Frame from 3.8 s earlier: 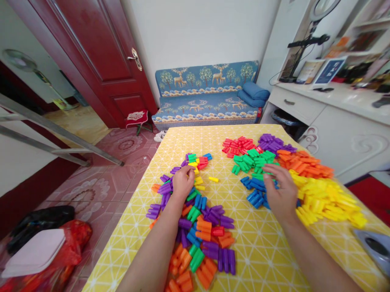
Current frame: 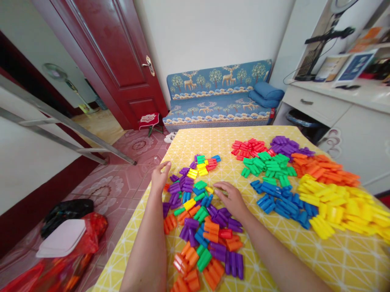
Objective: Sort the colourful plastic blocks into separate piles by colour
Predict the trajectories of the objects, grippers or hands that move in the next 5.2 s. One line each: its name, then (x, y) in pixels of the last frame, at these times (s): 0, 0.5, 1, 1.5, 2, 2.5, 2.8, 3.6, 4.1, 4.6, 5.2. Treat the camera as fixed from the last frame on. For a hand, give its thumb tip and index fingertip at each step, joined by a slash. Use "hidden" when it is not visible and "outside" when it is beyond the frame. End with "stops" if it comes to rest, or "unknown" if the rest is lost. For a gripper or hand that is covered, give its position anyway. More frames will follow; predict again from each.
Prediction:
blue plastic block: (216, 158) (216, 158) (216, 158) (226, 167) (234, 168) (231, 186) (237, 186) (293, 193) hidden hidden hidden
red plastic block: (211, 166) (211, 166) (211, 166) (211, 166) (211, 166) (211, 166) (211, 166) (211, 166) (211, 166) (211, 166) (226, 184)
left hand: (171, 162)/(170, 162) (201, 166)/(194, 156) (218, 170)/(217, 162) (222, 170)/(226, 163) (226, 171)/(231, 169) (221, 185)/(223, 179) (215, 180)/(216, 179) (217, 183)/(220, 182) (217, 183)/(220, 182) (220, 189)/(221, 175) (218, 187)/(224, 189)
right hand: (216, 190)/(213, 187) (218, 187)/(214, 183) (220, 186)/(215, 184) (221, 185)/(217, 185) (225, 182)/(222, 181) (225, 184)/(226, 181) (228, 184)/(231, 182) (282, 186)/(279, 183) (269, 175)/(268, 182) (228, 192)/(223, 183) (229, 192)/(224, 185)

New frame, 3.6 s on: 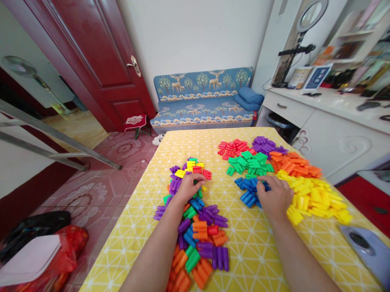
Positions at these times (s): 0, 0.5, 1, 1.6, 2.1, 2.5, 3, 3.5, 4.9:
red plastic block: (207, 174) (207, 174) (207, 174) (211, 183) (207, 183) (209, 184) (209, 186) (221, 170) hidden
right hand: (261, 181)/(259, 178) (250, 171)/(250, 179) (214, 190)/(210, 182) (215, 190)/(211, 183) (212, 189)/(207, 182) (212, 188)/(209, 182) (213, 186)/(211, 182) (225, 169)/(226, 165) (237, 152)/(239, 140)

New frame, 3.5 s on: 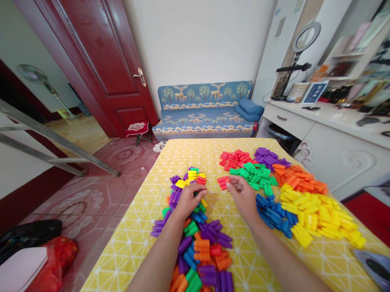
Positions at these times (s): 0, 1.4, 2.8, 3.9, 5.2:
left hand: (206, 191)/(208, 190) (205, 192)/(208, 191) (205, 193)/(208, 192) (205, 193)/(208, 192) (197, 185)/(201, 182)
right hand: (228, 182)/(229, 177) (239, 163)/(241, 150) (228, 165)/(233, 170) (252, 160)/(254, 163) (205, 189)/(195, 183)

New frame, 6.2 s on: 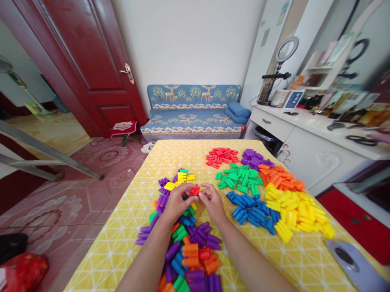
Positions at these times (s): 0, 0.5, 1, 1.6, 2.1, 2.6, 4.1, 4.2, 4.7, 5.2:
red plastic block: (195, 191) (197, 190) (207, 165) hidden hidden hidden hidden hidden hidden hidden
yellow plastic block: (191, 177) (191, 177) (191, 177) (191, 177) (191, 182) (216, 221) hidden hidden hidden (288, 246)
right hand: (200, 193)/(201, 186) (198, 193)/(199, 191) (209, 170)/(209, 168) (217, 161)/(216, 161) (191, 185)/(188, 181) (219, 223)/(215, 221) (262, 226)/(267, 217) (263, 226)/(267, 217) (259, 227)/(262, 220) (236, 211)/(241, 195)

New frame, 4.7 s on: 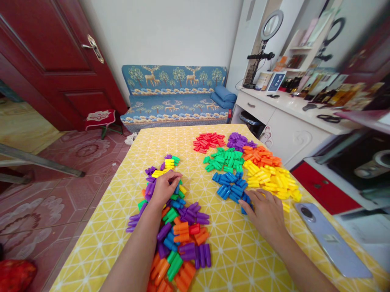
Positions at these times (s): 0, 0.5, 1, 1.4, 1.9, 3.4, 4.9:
blue plastic block: hidden hidden hidden (173, 187) (173, 187) (175, 188) (237, 180)
left hand: (180, 178)/(182, 177) (180, 179)/(182, 178) (179, 177)/(181, 176) (165, 167)/(174, 170) (117, 165)/(128, 162) (177, 194)/(179, 181) (182, 191)/(184, 190)
right hand: (242, 201)/(245, 194) (223, 190)/(227, 175) (212, 186)/(210, 186) (180, 211)/(175, 197) (186, 199)/(189, 199) (203, 205)/(197, 205) (235, 180)/(233, 175)

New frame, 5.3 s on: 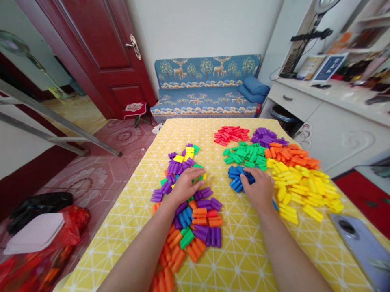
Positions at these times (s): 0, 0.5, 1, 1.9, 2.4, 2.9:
small yellow plastic block: (205, 176) (205, 175) (206, 185) (268, 189) (312, 193) hidden
left hand: (204, 182)/(208, 173) (204, 186)/(211, 181) (203, 187)/(207, 186) (206, 188)/(206, 184) stops
right hand: (243, 175)/(244, 171) (218, 189)/(212, 183) (212, 191)/(205, 180) (278, 179)/(277, 173) (304, 185)/(305, 180) (223, 191)/(220, 180)

